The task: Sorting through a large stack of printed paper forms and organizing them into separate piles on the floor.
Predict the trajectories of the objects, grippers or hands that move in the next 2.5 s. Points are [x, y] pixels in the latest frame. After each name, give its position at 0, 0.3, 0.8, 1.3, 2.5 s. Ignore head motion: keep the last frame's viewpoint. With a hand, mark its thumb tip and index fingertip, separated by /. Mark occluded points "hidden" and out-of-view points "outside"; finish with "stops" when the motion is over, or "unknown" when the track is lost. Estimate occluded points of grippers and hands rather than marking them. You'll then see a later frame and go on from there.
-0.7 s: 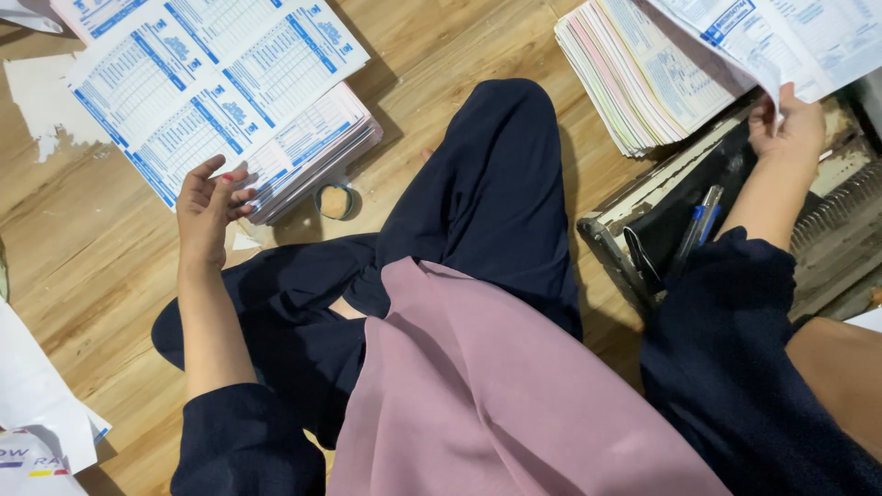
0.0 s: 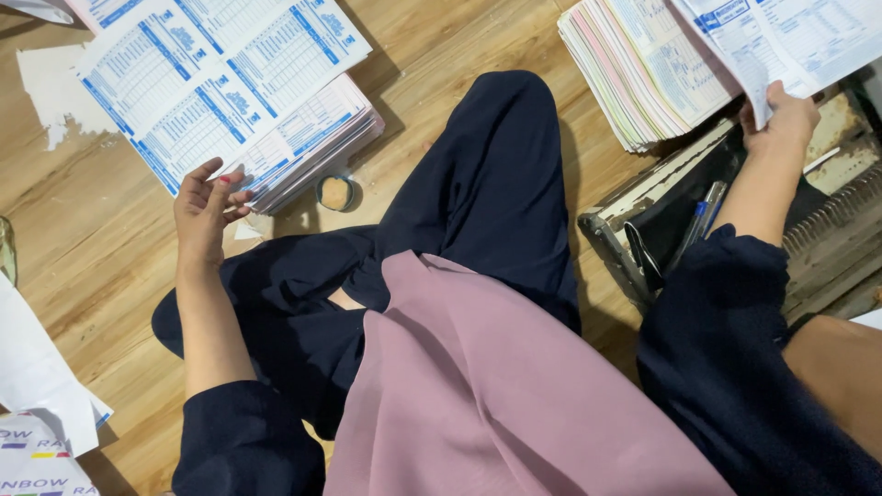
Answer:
blue-printed white paper form: [786, 30] [765, 41] [767, 34] [757, 26] [757, 26]
left hand: [226, 175]/[220, 163] [218, 194]/[210, 181] [169, 222]/[163, 210] [154, 203]/[162, 211] [222, 168]/[233, 172]
right hand: [774, 86]/[775, 93] [765, 90]/[776, 92] [838, 51]/[879, 61] [404, 22]/[401, 17] [312, 77]/[371, 79]

